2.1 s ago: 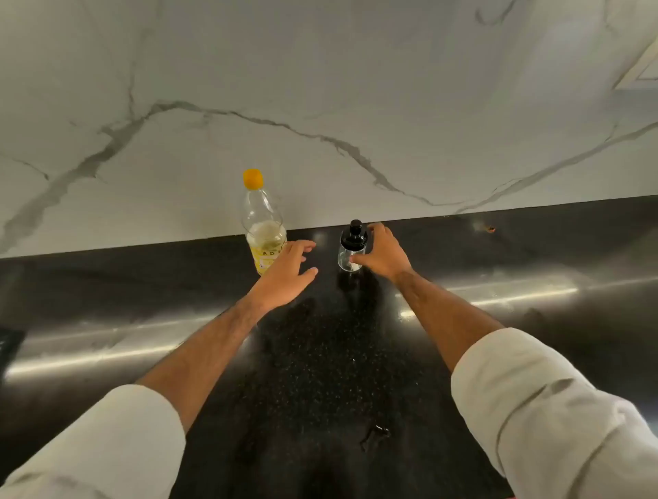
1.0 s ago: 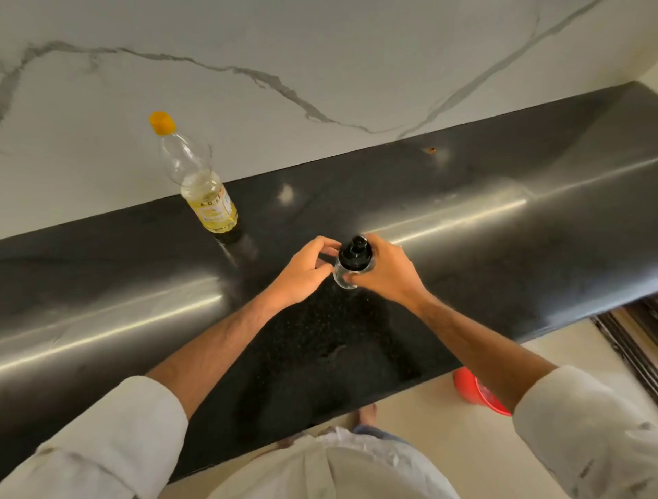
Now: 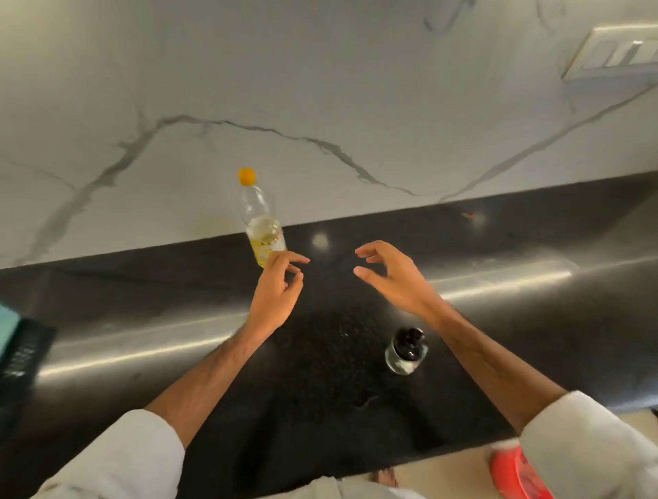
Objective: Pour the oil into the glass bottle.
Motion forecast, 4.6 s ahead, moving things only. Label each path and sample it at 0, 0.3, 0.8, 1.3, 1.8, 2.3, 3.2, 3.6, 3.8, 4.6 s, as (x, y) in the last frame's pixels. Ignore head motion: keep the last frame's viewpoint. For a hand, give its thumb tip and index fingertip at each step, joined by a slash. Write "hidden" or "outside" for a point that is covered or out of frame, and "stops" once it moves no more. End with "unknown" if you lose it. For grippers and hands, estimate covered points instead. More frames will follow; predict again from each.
plastic oil bottle: (261, 221) (261, 221) (257, 225) (321, 229) (455, 283) (481, 320) (488, 321) stops
small yellow cap: (246, 174) (246, 174) (242, 173) (329, 173) (486, 231) (517, 274) (539, 274) (543, 273) (568, 271) (515, 340)
left hand: (293, 273)/(300, 260) (221, 233)/(213, 214) (227, 240)/(221, 219) (296, 274)/(302, 255) (409, 279)/(415, 259) (504, 310)/(492, 277) (523, 309)/(493, 273) (527, 310)/(493, 273) (526, 310)/(498, 274) (508, 307)/(484, 272)
right hand: (349, 268)/(351, 252) (265, 233)/(279, 199) (241, 226)/(258, 187) (314, 231)/(332, 188) (459, 294)/(477, 246) (495, 338)/(492, 278) (516, 277)/(501, 264) (517, 282)/(505, 265) (539, 274)/(525, 261) (504, 347)/(506, 333)

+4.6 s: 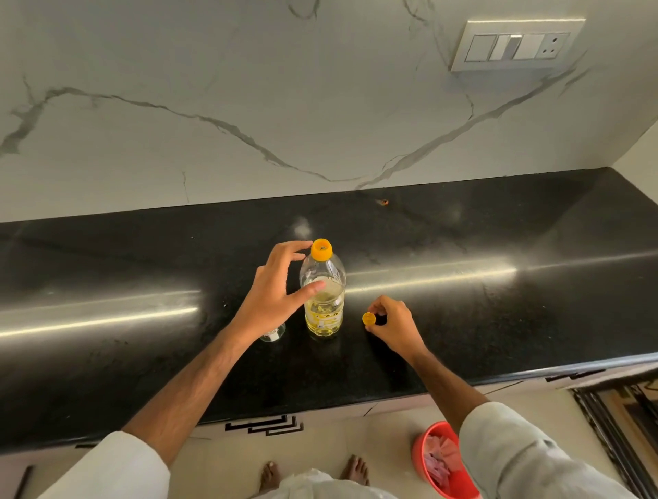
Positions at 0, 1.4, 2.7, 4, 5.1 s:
small glass bottle with black collar: (272, 331) (261, 322) (228, 326) (228, 326) (252, 319)
black dispenser lid: hidden (243, 292) (184, 321) (159, 341) (166, 337)
left hand: (315, 278)/(306, 246) (263, 326)/(250, 291) (175, 336)/(186, 303) (155, 355)/(153, 331) (274, 341)/(260, 293)
right hand: (368, 326)/(371, 314) (247, 291)/(246, 281) (229, 320)/(230, 302) (267, 356)/(261, 348) (308, 314)/(343, 270)

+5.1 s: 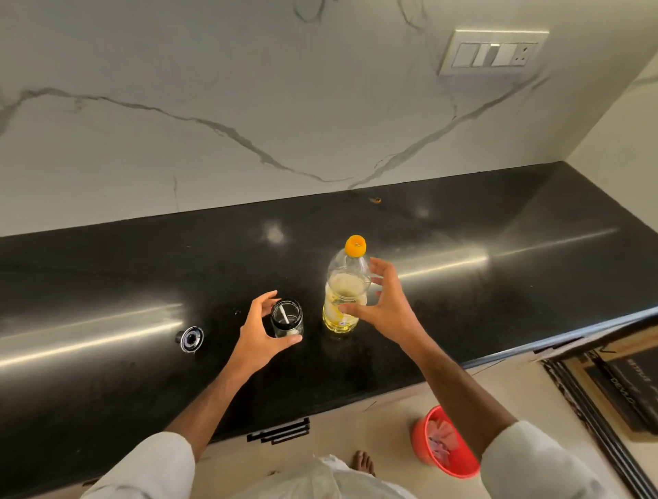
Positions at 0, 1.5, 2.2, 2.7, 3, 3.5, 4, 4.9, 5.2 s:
small glass bottle with black collar: (287, 320) (366, 280) (345, 458) (341, 410) (332, 386) (327, 389) (337, 400) (355, 391) (377, 399)
plastic oil bottle: (347, 288) (400, 241) (394, 302) (362, 318) (358, 320) (354, 325) (348, 330) (384, 272) (418, 235)
left hand: (300, 342)/(279, 295) (369, 276)/(331, 249) (355, 389)/(318, 336) (343, 365)/(303, 324) (339, 356)/(296, 321) (335, 362)/(290, 330) (341, 372)/(294, 334) (355, 344)/(321, 304) (378, 338)/(340, 285)
right hand: (339, 311)/(365, 265) (393, 277)/(411, 201) (381, 332)/(412, 264) (344, 338)/(377, 287) (358, 354)/(367, 290) (363, 351)/(358, 302) (355, 359)/(346, 297) (384, 313)/(394, 238) (421, 287)/(436, 195)

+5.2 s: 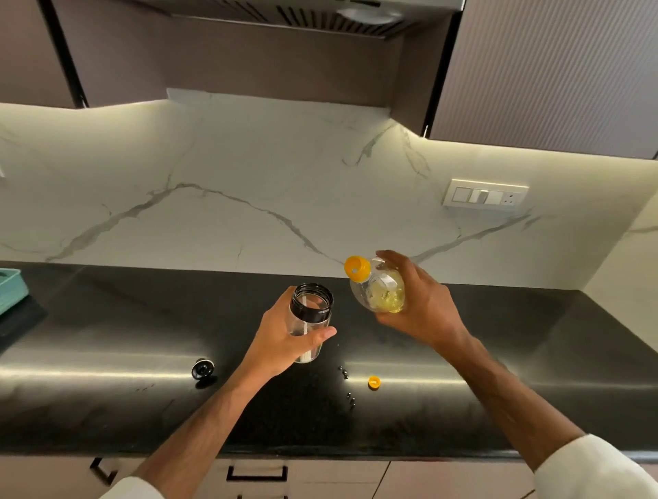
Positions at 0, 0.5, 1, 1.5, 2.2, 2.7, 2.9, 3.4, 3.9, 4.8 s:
small glass bottle with black collar: (308, 325) (333, 320) (371, 314) (390, 285) (400, 260) (401, 251) (401, 249) (400, 246) (400, 241) (401, 238)
plastic oil bottle: (380, 287) (406, 272) (448, 259) (473, 227) (485, 199) (486, 186) (488, 182) (490, 175) (492, 170) (493, 167)
left hand: (332, 332)/(321, 303) (358, 328)/(346, 292) (395, 318)/(380, 285) (422, 284)/(400, 261) (429, 252)/(411, 235) (420, 239)/(416, 226) (420, 236)/(417, 223) (418, 233)/(416, 220) (417, 226)/(417, 216) (418, 222)/(419, 212)
right hand: (374, 318)/(382, 256) (406, 297)/(403, 233) (442, 290)/(435, 223) (464, 261)/(453, 190) (477, 237)/(459, 164) (477, 224)/(459, 152) (479, 220)/(460, 148) (481, 214)/(461, 141) (482, 208)/(461, 136) (484, 204)/(463, 133)

